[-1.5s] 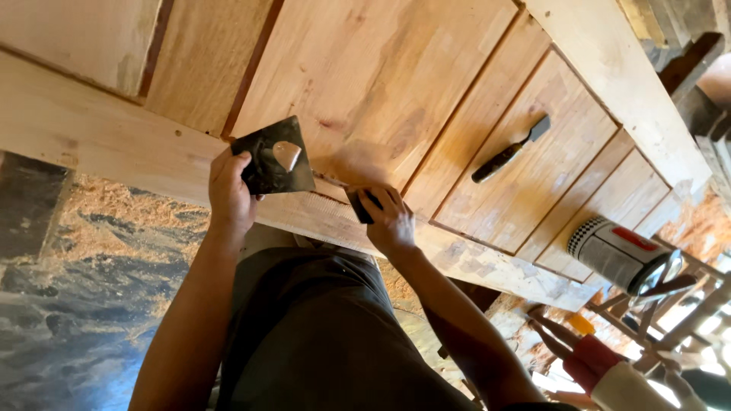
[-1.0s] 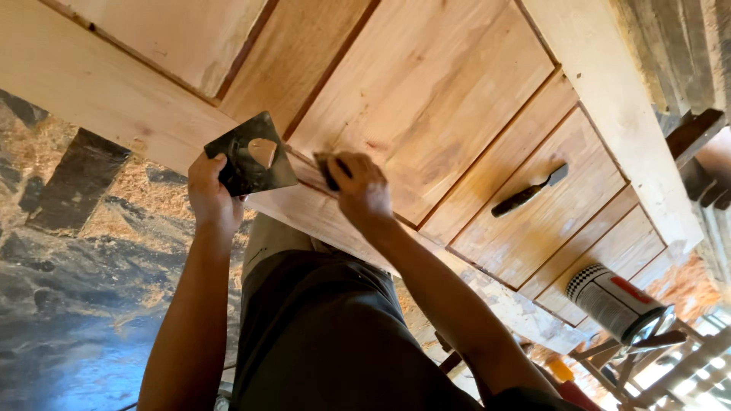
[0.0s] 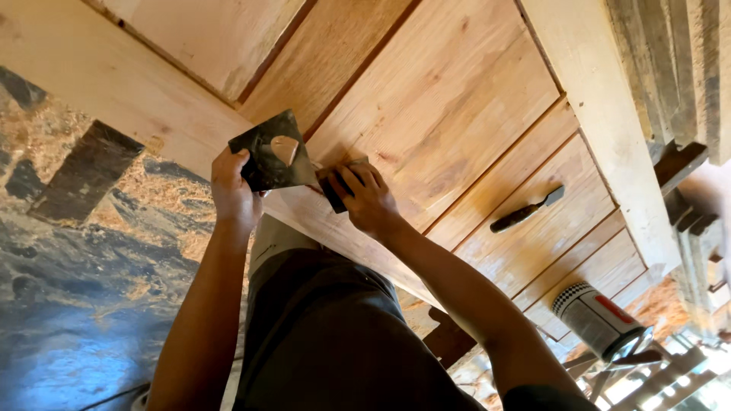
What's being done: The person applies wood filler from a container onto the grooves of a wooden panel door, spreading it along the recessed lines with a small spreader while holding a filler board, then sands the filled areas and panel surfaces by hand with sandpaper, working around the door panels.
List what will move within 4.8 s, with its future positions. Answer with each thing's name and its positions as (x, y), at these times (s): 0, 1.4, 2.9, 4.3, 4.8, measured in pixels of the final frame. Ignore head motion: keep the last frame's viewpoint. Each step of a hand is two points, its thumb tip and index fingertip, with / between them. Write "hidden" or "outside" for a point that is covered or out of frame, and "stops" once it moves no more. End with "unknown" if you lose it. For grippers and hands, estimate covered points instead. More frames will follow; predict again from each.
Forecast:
square dark metal filler board: (272, 152) (349, 156) (330, 192) (356, 90) (425, 61)
small black-handled spreader: (336, 188) (400, 192) (385, 207) (479, 17) (482, 131)
left hand: (241, 150)/(252, 146) (328, 142)/(339, 146) (300, 198)/(307, 191) (331, 80)/(342, 78) (405, 44)/(413, 45)
right hand: (345, 200)/(332, 178) (407, 197)/(391, 181) (386, 217)/(382, 203) (486, 36)/(472, 15) (477, 129)/(474, 115)

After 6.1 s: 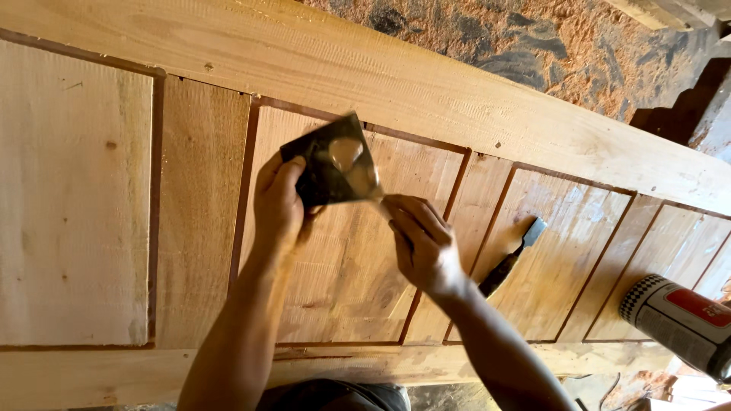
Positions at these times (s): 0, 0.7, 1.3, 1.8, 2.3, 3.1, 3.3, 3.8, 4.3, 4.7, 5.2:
square dark metal filler board: (330, 162) (278, 120) (261, 121) (266, 128) (266, 129) (327, 162) (322, 157) (317, 158) (270, 136) stops
small black-handled spreader: (388, 212) (400, 156) (383, 141) (380, 149) (391, 132) (392, 207) (417, 198) (397, 172) (388, 135) (396, 125) (398, 133)
left hand: (302, 163)/(311, 155) (254, 126)/(266, 123) (235, 139)/(247, 128) (241, 146)/(255, 143) (238, 144)/(249, 137) (300, 162)/(311, 156) (291, 158)/(305, 153) (289, 163)/(303, 163) (249, 152)/(261, 152) (247, 151)/(260, 147) (246, 152)/(259, 145)
right hand: (397, 215)/(390, 203) (409, 159)/(387, 155) (403, 149)/(383, 132) (396, 150)/(381, 136) (397, 135)/(385, 127) (398, 208)/(387, 192) (432, 203)/(412, 191) (419, 168)/(389, 159) (407, 145)/(390, 135) (406, 126)/(408, 121) (404, 133)/(399, 130)

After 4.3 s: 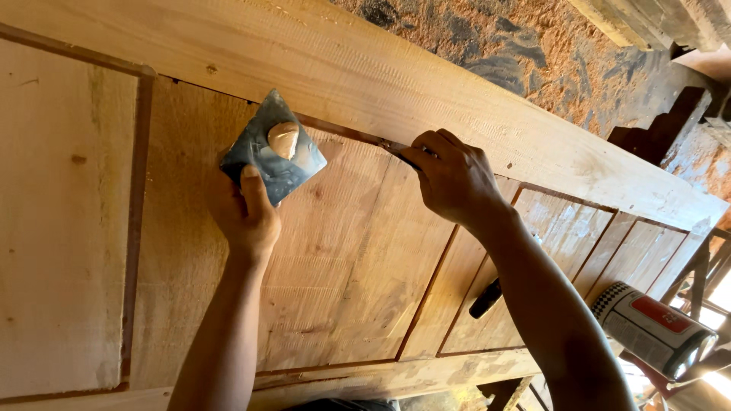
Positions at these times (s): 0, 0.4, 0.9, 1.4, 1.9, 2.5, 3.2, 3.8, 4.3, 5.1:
square dark metal filler board: (273, 150) (274, 150) (273, 150) (265, 148) (321, 171) (281, 159) (281, 162) (282, 164) (283, 165) (279, 169)
small black-handled spreader: (401, 153) (408, 141) (412, 151) (422, 152) (422, 217) (427, 174) (393, 163) (390, 158) (386, 155) (414, 146)
left hand: (250, 169)/(261, 166) (248, 168)/(261, 161) (246, 169)/(260, 159) (241, 169)/(253, 161) (289, 177)/(300, 163) (250, 172)/(262, 166) (251, 181)/(265, 171) (252, 182)/(264, 170) (253, 184)/(269, 176) (248, 186)/(265, 178)
right hand: (421, 164)/(404, 153) (419, 143)/(421, 138) (418, 152)/(414, 149) (435, 168)/(420, 150) (426, 222)/(416, 212) (436, 184)/(429, 167) (403, 172)/(391, 149) (396, 165)/(388, 145) (401, 163)/(387, 148) (416, 144)/(409, 138)

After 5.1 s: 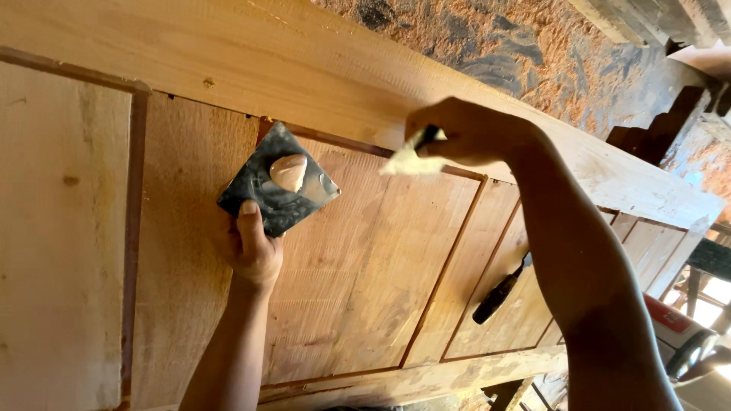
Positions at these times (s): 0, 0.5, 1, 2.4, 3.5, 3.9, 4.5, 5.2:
square dark metal filler board: (279, 182) (293, 207) (304, 204) (309, 208) (331, 292) (358, 369) outside outside
small black-handled spreader: (416, 154) (448, 190) (399, 178) (399, 171) (442, 332) (428, 359) outside outside
left hand: (247, 200)/(264, 191) (263, 223)/(274, 215) (278, 223)/(287, 211) (281, 228)/(291, 210) (307, 293)/(318, 292) (331, 362)/(345, 358) outside outside
right hand: (418, 152)/(410, 146) (452, 195)/(447, 179) (415, 184)/(401, 165) (418, 177)/(396, 166) (443, 337)/(437, 322) (425, 357)/(420, 337) outside outside

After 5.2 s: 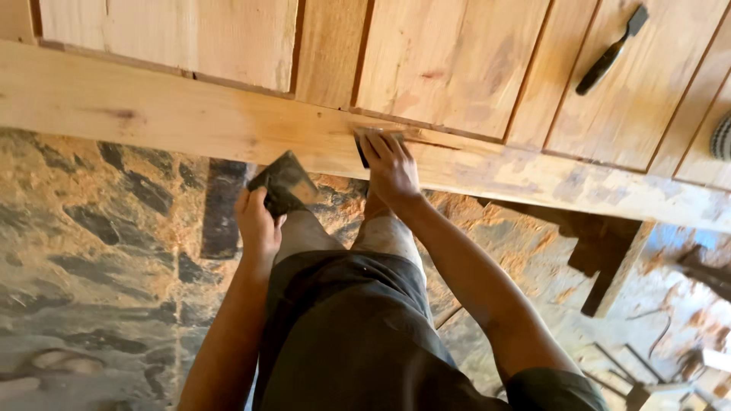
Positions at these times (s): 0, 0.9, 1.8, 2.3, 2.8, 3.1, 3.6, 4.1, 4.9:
square dark metal filler board: (282, 186) (327, 192) (310, 198) (280, 185) (302, 153) (282, 164) (302, 168) (336, 127) (317, 165)
small black-handled spreader: (368, 146) (447, 163) (377, 141) (333, 151) (335, 191) (365, 135) (346, 173) (411, 177) (439, 156)
left hand: (262, 179)/(263, 178) (309, 181)/(311, 182) (287, 188)/(295, 187) (262, 174)/(266, 177) (284, 140)/(290, 142) (257, 151)/(268, 142) (287, 150)/(291, 159) (318, 126)/(323, 128) (298, 157)/(297, 157)
right hand: (371, 151)/(356, 130) (437, 159)/(428, 145) (381, 155)/(381, 130) (343, 163)/(332, 142) (359, 196)/(351, 182) (372, 141)/(363, 115) (363, 183)/(344, 164) (420, 182)/(403, 175) (441, 158)/(432, 144)

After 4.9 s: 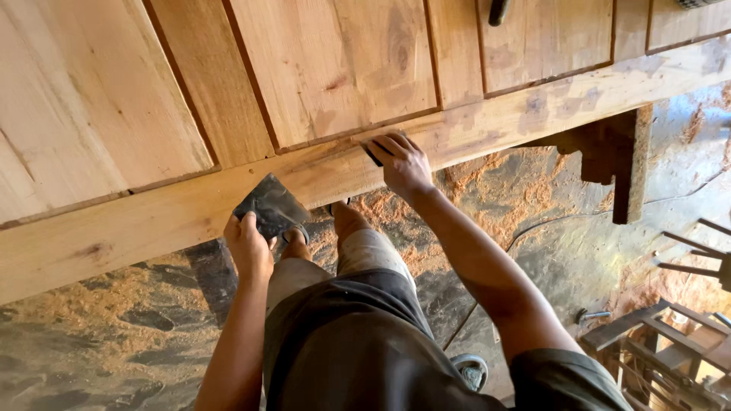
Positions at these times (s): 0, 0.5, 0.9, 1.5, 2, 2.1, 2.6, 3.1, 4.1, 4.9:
square dark metal filler board: (271, 208) (257, 224) (242, 237) (228, 248) (268, 223) (265, 224) (210, 220) (212, 269) (218, 263) (246, 230)
small black-handled spreader: (377, 148) (354, 172) (393, 138) (281, 178) (307, 231) (312, 238) (291, 203) (251, 180) (238, 197) (285, 247)
left hand: (250, 210)/(250, 210) (234, 226)/(235, 223) (220, 237)/(223, 234) (207, 247)/(209, 246) (243, 219)/(250, 220) (242, 221)/(248, 221) (197, 235)/(196, 226) (193, 275)/(195, 267) (202, 269)/(205, 268) (225, 234)/(230, 230)
right hand: (380, 150)/(364, 141) (353, 176)/(335, 161) (400, 133)/(396, 128) (294, 186)/(278, 164) (308, 244)/(298, 221) (318, 247)/(304, 229) (289, 208)/(277, 206) (245, 175)/(234, 164) (240, 188)/(221, 181) (288, 253)/(281, 238)

